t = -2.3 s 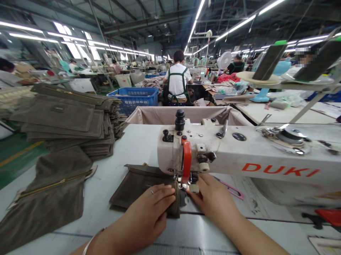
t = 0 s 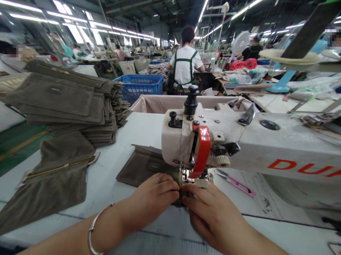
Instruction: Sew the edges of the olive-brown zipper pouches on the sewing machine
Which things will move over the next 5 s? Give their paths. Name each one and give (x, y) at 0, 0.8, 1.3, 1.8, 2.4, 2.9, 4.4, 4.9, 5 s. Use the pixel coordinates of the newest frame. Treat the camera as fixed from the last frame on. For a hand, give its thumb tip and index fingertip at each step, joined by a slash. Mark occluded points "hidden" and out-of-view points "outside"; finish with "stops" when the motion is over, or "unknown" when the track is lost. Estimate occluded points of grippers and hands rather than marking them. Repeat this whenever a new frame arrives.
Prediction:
olive-brown zipper pouch: (149, 170) (150, 153) (151, 152) (163, 223) (159, 206) (156, 204) (157, 212) (158, 193) (158, 189)
left hand: (175, 197)/(180, 201) (177, 172)/(178, 175) (176, 170)/(181, 171) (175, 187)/(182, 185) (148, 191)/(141, 184) (134, 199)/(138, 194) outside (167, 253)/(175, 246) (168, 240)/(177, 238)
right hand: (195, 210)/(181, 205) (190, 195)/(181, 182) (190, 195)/(180, 183) (193, 198)/(181, 186) (190, 199)/(181, 192) (167, 227)/(174, 221) outside unknown

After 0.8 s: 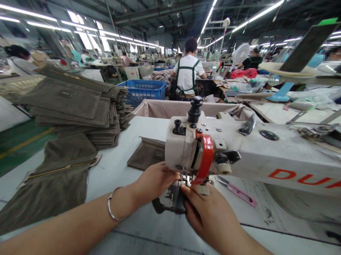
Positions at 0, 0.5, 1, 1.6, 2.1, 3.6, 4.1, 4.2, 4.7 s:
olive-brown zipper pouch: (152, 157) (153, 157) (162, 231) (159, 212) (156, 210) (157, 219) (158, 199) (159, 195) (161, 177)
left hand: (178, 178)/(179, 181) (177, 175)/(182, 177) (176, 193)/(183, 191) (148, 197)/(141, 188) (134, 204)/(138, 199) outside outside (167, 249)/(176, 248) (168, 212)/(184, 218)
right hand: (190, 202)/(182, 188) (190, 202)/(181, 189) (194, 206)/(181, 193) (190, 206)/(182, 199) (167, 235)/(174, 229) outside unknown

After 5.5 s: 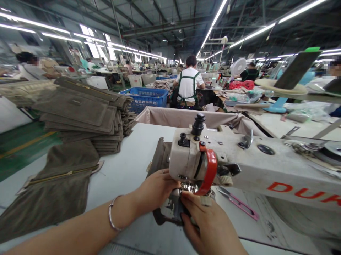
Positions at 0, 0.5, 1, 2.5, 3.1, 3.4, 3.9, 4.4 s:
olive-brown zipper pouch: (161, 161) (162, 160) (145, 198) (151, 186) (157, 171) (152, 179) (153, 174) (153, 173)
left hand: (177, 188)/(181, 194) (176, 184)/(182, 188) (176, 213)/(185, 200) (175, 210)/(187, 201) (175, 199)/(181, 197) (177, 202)/(183, 202) (180, 192)/(184, 195) (180, 192)/(183, 194)
right hand: (189, 214)/(181, 198) (188, 213)/(180, 199) (192, 214)/(182, 212) (197, 216)/(183, 201) (199, 197)/(202, 207) (191, 210)/(181, 205) (192, 200)/(184, 197) (193, 199)/(185, 196)

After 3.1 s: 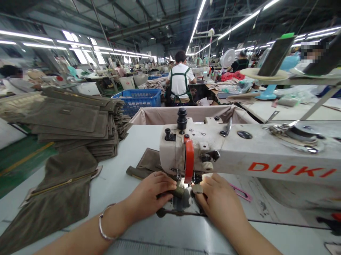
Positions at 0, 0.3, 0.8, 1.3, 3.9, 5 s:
olive-brown zipper pouch: (153, 169) (150, 176) (150, 172) (150, 171) hidden hidden
olive-brown zipper pouch: (60, 190) (60, 190) (60, 190) (60, 190) outside outside
left hand: (173, 193)/(179, 190) (176, 195)/(181, 195) (178, 186)/(182, 188) (179, 186)/(182, 187) outside outside
right hand: (197, 188)/(200, 197) (190, 200)/(180, 197) (190, 192)/(183, 189) (191, 190)/(183, 189) outside/(123, 225) (137, 254)/(132, 238)

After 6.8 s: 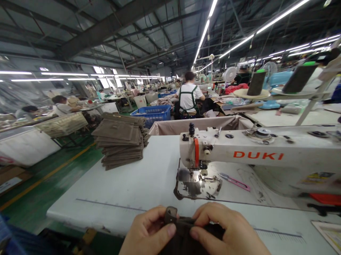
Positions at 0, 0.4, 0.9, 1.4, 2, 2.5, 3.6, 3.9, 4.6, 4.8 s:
olive-brown zipper pouch: (182, 237) (183, 237) (174, 241) (166, 184) (167, 185) (168, 182) (169, 184) (170, 183) (169, 182) (169, 179)
left hand: (178, 227)/(179, 221) (177, 222)/(175, 217) (177, 228)/(174, 223) (186, 167)/(188, 166) (185, 184)/(195, 179) (185, 183)/(195, 179) (189, 208)/(195, 184) (183, 196)/(195, 190) (187, 196)/(199, 191) (187, 191)/(197, 188)
right hand: (198, 231)/(198, 234) (200, 229)/(203, 234) (190, 247)/(183, 249) (191, 189)/(189, 190) (195, 198)/(192, 197) (192, 198)/(191, 196) (222, 196)/(204, 187) (206, 185)/(206, 184) (199, 204)/(195, 205) (199, 202)/(194, 202)

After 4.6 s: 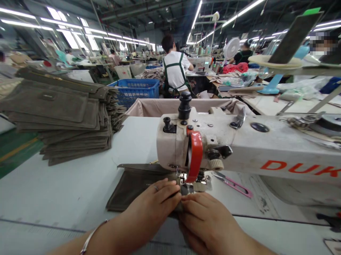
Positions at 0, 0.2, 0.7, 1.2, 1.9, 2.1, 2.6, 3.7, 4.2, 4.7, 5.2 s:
olive-brown zipper pouch: (143, 187) (144, 182) (146, 176) (148, 177) (147, 176) (147, 176) (147, 170) (147, 157) (133, 201) (151, 231) (159, 237)
left hand: (169, 205)/(185, 199) (169, 199)/(183, 194) (172, 199)/(182, 196) (173, 202)/(182, 202) (174, 200)/(182, 203) (176, 199)/(182, 204) (176, 194)/(179, 197) (174, 172)/(175, 172) (165, 191)/(181, 182) (169, 201)/(179, 185) (165, 198)/(181, 196)
right hand: (184, 222)/(178, 222) (184, 219)/(177, 219) (187, 212)/(179, 210) (188, 214)/(183, 215) (191, 214)/(181, 212) (192, 216)/(180, 209) (190, 213)/(177, 199) (186, 200)/(179, 186) (187, 201)/(177, 189) (182, 207)/(175, 193) (189, 210)/(179, 197)

